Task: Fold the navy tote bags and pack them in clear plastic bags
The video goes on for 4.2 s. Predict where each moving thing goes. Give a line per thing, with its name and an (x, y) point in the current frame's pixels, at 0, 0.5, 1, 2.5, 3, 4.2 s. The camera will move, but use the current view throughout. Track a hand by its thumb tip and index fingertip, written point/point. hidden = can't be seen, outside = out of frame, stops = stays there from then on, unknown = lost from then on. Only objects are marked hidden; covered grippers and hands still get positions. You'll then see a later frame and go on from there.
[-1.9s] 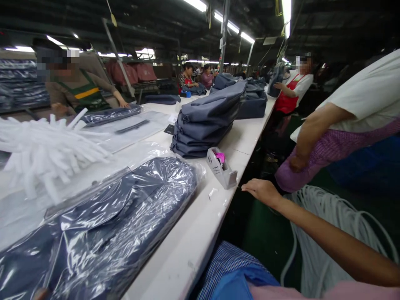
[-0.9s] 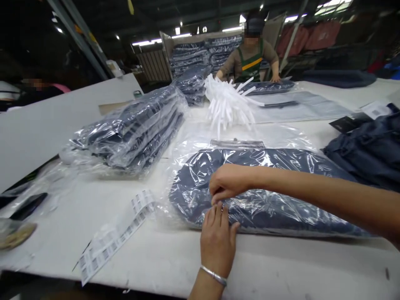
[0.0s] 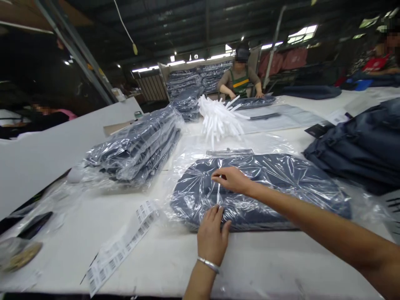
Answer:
navy tote bag wrapped in clear plastic: (256, 192) (244, 191) (251, 190) (262, 220) (268, 216) (268, 216)
left hand: (226, 220)/(224, 208) (218, 203)/(214, 192) (240, 211)/(254, 192) (282, 275)/(288, 289) (207, 232)/(202, 213) (138, 233)/(129, 221)
right hand: (214, 179)/(213, 181) (299, 235)/(281, 231) (286, 233)/(288, 220) (254, 168)/(253, 164) (335, 257)/(299, 236) unknown

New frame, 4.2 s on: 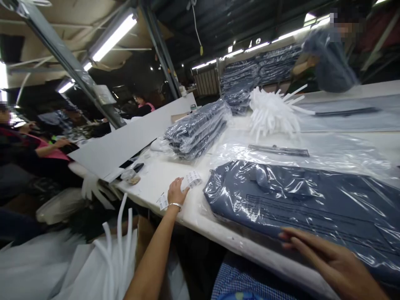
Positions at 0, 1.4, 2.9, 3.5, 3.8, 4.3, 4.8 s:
strip of barcode labels: (178, 190) (179, 196) (180, 198) (182, 192) stops
small white barcode sticker: hidden hidden hidden (229, 196) (269, 212) (302, 199) (295, 186)
left hand: (186, 187)/(182, 178) (193, 201)/(196, 197) (174, 191)/(176, 193) (223, 204)/(226, 198) (258, 217)/(267, 206) (300, 196)/(286, 178) (286, 184)/(286, 170)

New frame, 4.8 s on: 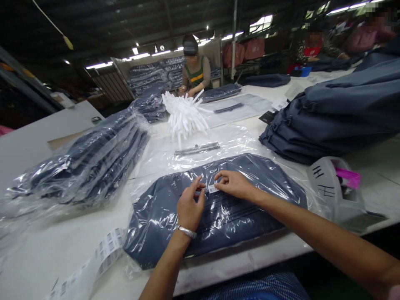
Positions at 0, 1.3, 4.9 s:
navy tote bag: (344, 98) (344, 98) (398, 67)
left hand: (204, 190)/(201, 177) (209, 193)/(210, 180) unknown
right hand: (217, 185)/(215, 181) (225, 184)/(223, 178) (382, 89)/(388, 85)

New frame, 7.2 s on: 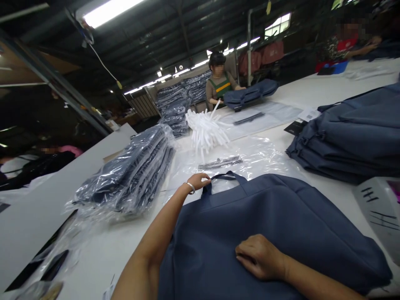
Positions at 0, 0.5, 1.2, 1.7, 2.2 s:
black hang tag: (205, 179) (192, 197) (176, 205) (200, 216) (216, 231)
left hand: (209, 181)/(209, 180) (196, 200)/(196, 195) (187, 200)/(188, 195) (202, 202)/(203, 196) (210, 217)/(211, 205)
right hand: (241, 258)/(240, 260) (239, 254)/(240, 257) (239, 253)/(239, 256) (239, 256)/(238, 257) (221, 181)/(218, 174)

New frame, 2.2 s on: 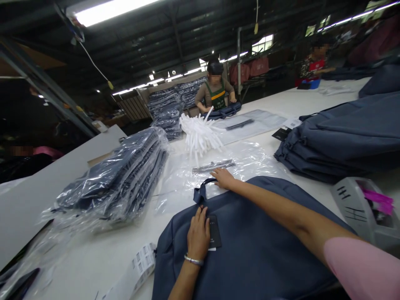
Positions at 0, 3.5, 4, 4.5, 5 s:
navy tote bag: (250, 242) (250, 242) (250, 242) (250, 242) (233, 237)

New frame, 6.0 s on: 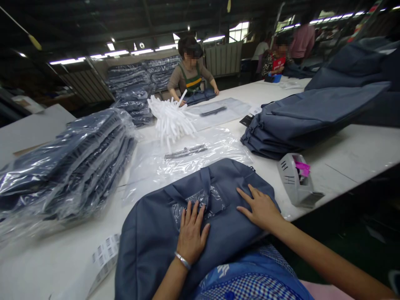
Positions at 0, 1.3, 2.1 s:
navy tote bag: (197, 227) (226, 204) (221, 205)
left hand: (206, 224)/(205, 206) (190, 179)/(188, 178) (182, 169)/(185, 162)
right hand: (240, 208)/(238, 190) (179, 212)/(180, 213) (212, 156)/(206, 151)

